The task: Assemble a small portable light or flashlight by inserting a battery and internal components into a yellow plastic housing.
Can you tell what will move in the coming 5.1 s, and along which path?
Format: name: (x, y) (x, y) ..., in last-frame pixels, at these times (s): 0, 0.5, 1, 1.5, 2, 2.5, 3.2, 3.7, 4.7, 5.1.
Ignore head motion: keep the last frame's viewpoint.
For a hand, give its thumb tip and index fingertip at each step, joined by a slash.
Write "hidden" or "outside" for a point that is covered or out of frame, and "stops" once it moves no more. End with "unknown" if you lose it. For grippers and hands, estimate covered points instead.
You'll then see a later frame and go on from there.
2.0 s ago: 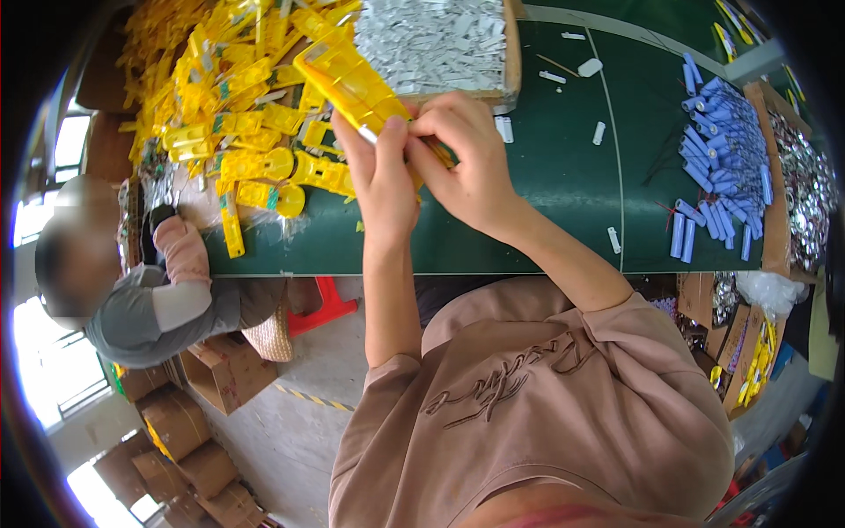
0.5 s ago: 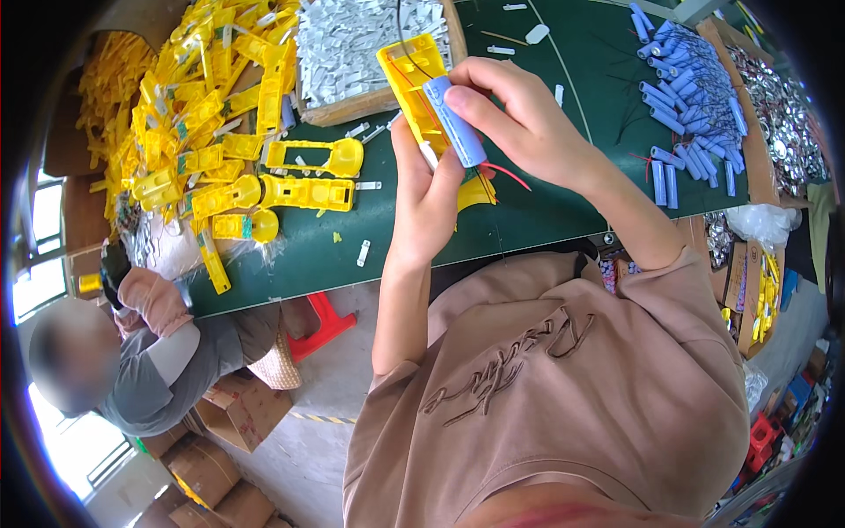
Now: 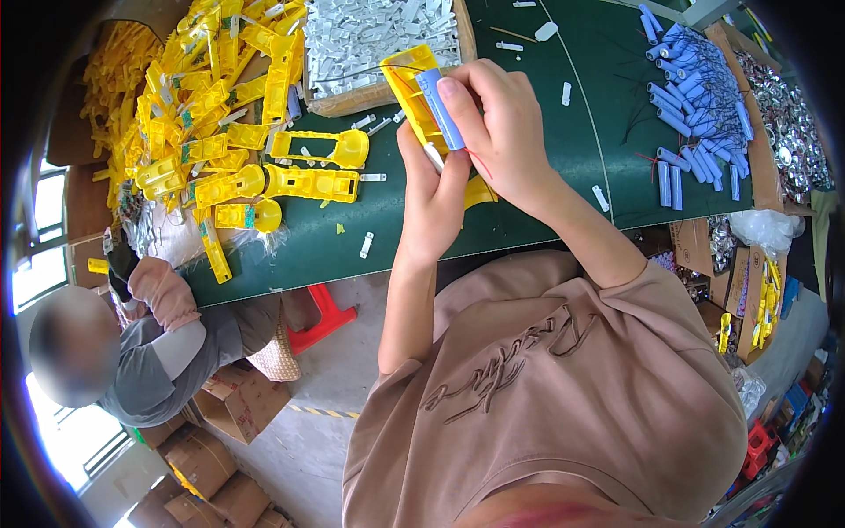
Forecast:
yellow plastic housing: (425, 116) (433, 124) (419, 119) (421, 118) (430, 117) (417, 110) (396, 113) (414, 109) (428, 120) (427, 118)
blue battery with wires: (441, 110) (446, 109) (477, 80) (436, 116) (449, 106) (472, 134) (453, 129) (479, 136) (471, 135) (473, 129)
left hand: (456, 147)/(439, 110) (464, 153)/(446, 113) (447, 150)/(422, 111) (460, 156)/(428, 114) (462, 152)/(434, 112) (459, 164)/(406, 104) (417, 130)/(405, 109) (428, 133)/(423, 108) (436, 146)/(441, 119) (434, 141)/(422, 112)
right hand: (438, 87)/(452, 93) (441, 92)/(430, 63) (480, 66)/(460, 27) (436, 110)/(428, 75) (445, 92)/(427, 62) (455, 143)/(462, 132) (439, 152)/(442, 144) (467, 113)/(470, 113) (448, 100)/(423, 110) (447, 103)/(425, 113)

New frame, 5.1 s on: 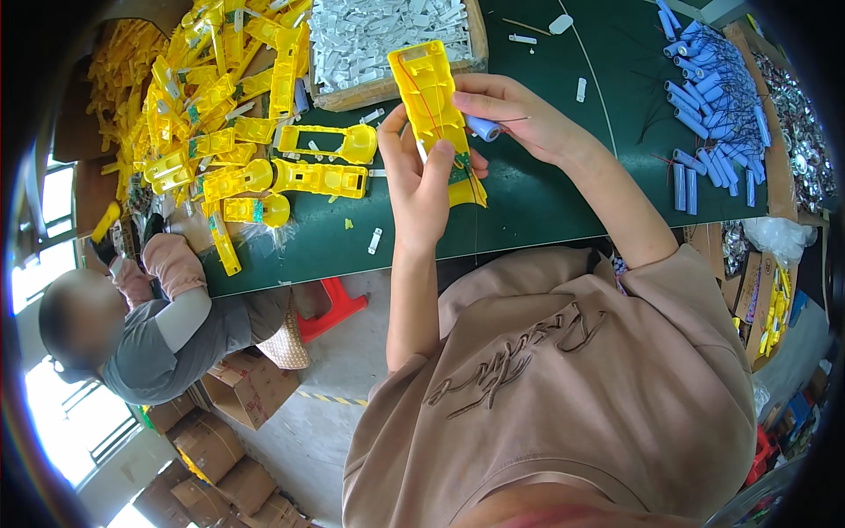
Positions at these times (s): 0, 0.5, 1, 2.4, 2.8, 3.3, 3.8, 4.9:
yellow plastic housing: (434, 114) (442, 108) (436, 119) (437, 122) (434, 126) (445, 128) (455, 130) (411, 152)
blue battery with wires: (482, 125) (475, 100) (447, 116) (447, 112) (441, 115) (449, 118) (459, 121) (400, 134)
left hand: (442, 138)/(430, 108) (460, 138)/(435, 106) (453, 143)/(430, 114) (465, 142)/(439, 117) (463, 145)/(440, 117) (466, 146)/(450, 118) (469, 147)/(463, 120) (416, 174)/(405, 139)
right hand: (455, 99)/(433, 109) (479, 79)/(453, 49) (443, 88)/(412, 67) (445, 93)/(427, 79) (439, 93)/(420, 78) (436, 101)/(425, 87) (434, 104)/(424, 101) (478, 16)/(466, 2)

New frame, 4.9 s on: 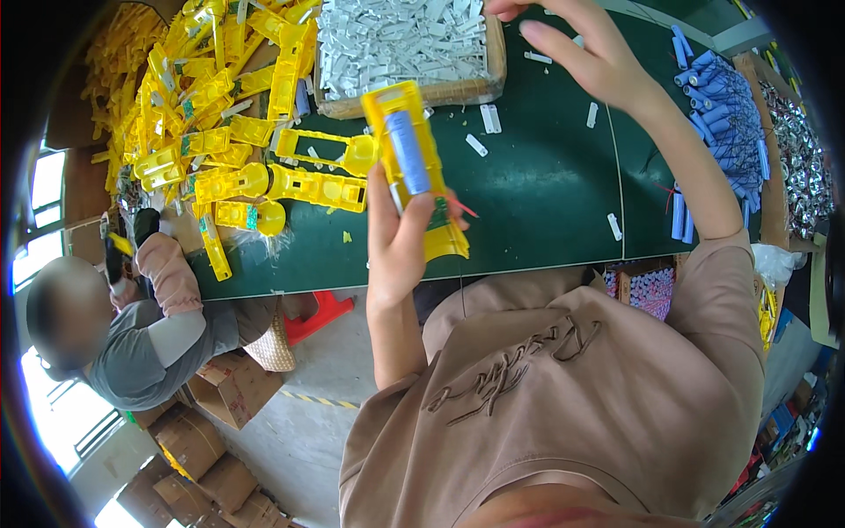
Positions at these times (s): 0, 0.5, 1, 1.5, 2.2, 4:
yellow plastic housing: (412, 165) (382, 179) (410, 172) (430, 161) (441, 161) outside
blue battery with wires: (408, 152) (361, 162) (404, 185) (437, 194) (448, 179) hidden
small clear plastic lens: hidden hidden (470, 85) (457, 124) (422, 116) hidden
left hand: (424, 196)/(413, 157) (377, 195)/(368, 164) (428, 226)/(385, 174) (461, 239)/(422, 186) (450, 226)/(422, 178) (117, 105)/(99, 121)
right hand: (505, 36)/(493, 20) (449, 46)/(442, 34) (482, 99)/(449, 79) (479, 102)/(462, 87) (427, 99)/(439, 77) unknown

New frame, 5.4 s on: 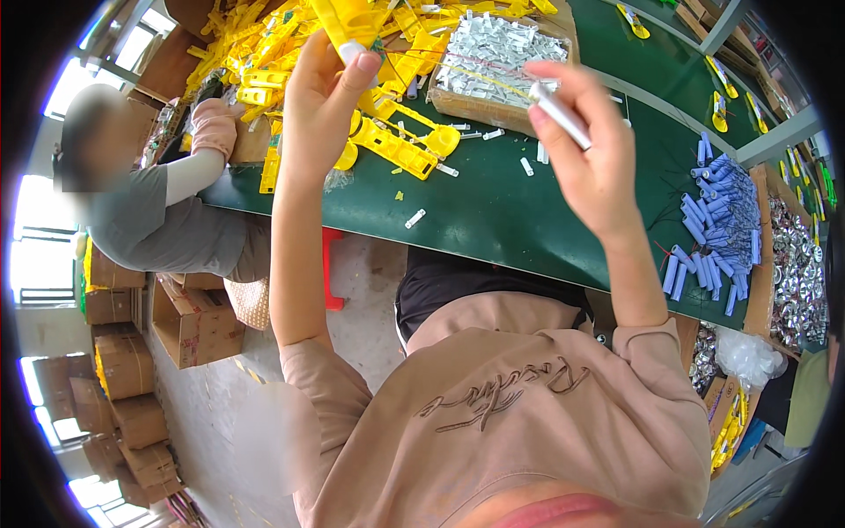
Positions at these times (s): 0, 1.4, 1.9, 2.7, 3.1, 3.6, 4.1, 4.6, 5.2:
yellow plastic housing: (349, 21) (472, 124) (479, 143) (489, 136) (496, 144) (485, 137) (481, 139) (474, 128) (466, 116)
small white panel with wires: (562, 116) (516, 86) hidden hidden hidden hidden hidden hidden hidden
left hand: (372, 51)/(366, 34) (469, 172)/(447, 115) (450, 175)/(481, 170) (444, 162)/(474, 153) (471, 181)/(475, 154) (472, 180)/(457, 131) (470, 183)/(453, 135) (469, 161)/(462, 124) (469, 127)/(462, 105)
right hand: (530, 116)/(524, 83) (510, 54)/(498, 32) (536, 74)/(496, 72) (521, 133)/(486, 132) (523, 141)/(494, 129) (499, 119)/(475, 129) (484, 135)/(464, 122) (490, 149)/(501, 146) (480, 151)/(494, 153)

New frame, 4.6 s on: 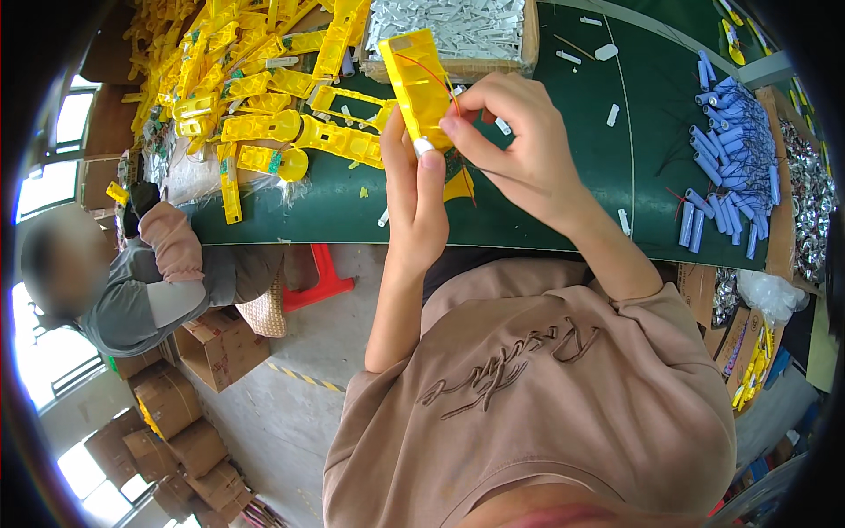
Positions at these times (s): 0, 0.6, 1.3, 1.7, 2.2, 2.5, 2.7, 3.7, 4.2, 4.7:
yellow plastic housing: (424, 106) (410, 91) (411, 97) (453, 106) (481, 105) (484, 113) (475, 119) (479, 123) (475, 127) (478, 135)
blue battery with wires: hidden hidden hidden (697, 150) (686, 109) (520, 126) (497, 120) (494, 113) (488, 116) (490, 128)
left hand: (427, 149)/(409, 101) (416, 108)/(403, 77) (428, 119)/(413, 90) (465, 131)/(455, 94) (491, 141)/(482, 104) (502, 157)/(477, 104) (500, 162)/(472, 112) (505, 155)/(483, 116) (496, 157)/(475, 118) (499, 166)/(483, 129)
right hand: (449, 129)/(463, 120) (439, 129)/(457, 130) (629, 85)/(627, 74) (701, 153)/(703, 145) (680, 117)/(685, 109) (526, 106)/(520, 60) (488, 100)/(488, 70) (492, 94)/(495, 80) (487, 93)/(489, 85) (482, 109)/(479, 105)

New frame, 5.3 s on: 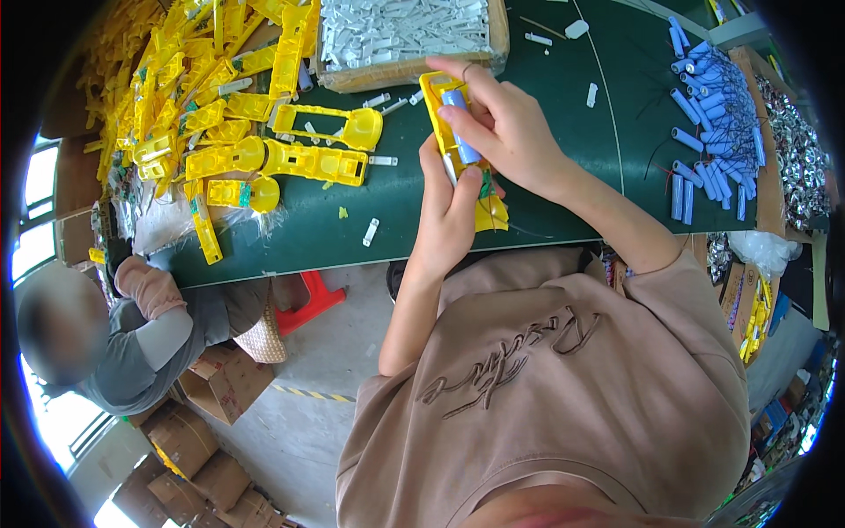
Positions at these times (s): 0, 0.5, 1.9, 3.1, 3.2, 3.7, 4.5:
yellow plastic housing: (454, 143) (386, 145) (432, 162) (496, 182) (499, 186) (484, 157) outside
blue battery with wires: (461, 127) (382, 134) (431, 151) (509, 184) (511, 188) (487, 151) outside
small clear plastic lens: hidden hidden hidden (510, 121) (507, 123) (480, 85) hidden
left hand: (469, 172)/(455, 132) (397, 167)/(382, 140) (442, 193)/(428, 153) (502, 231)/(486, 174) (502, 235)/(485, 178) (492, 198)/(479, 140) (238, 94)/(226, 78)
right hand: (447, 116)/(435, 73) (447, 41)/(452, 32) (558, 107)/(552, 94) (529, 126)/(532, 115) (520, 127)/(526, 111) (517, 76)/(493, 91) outside

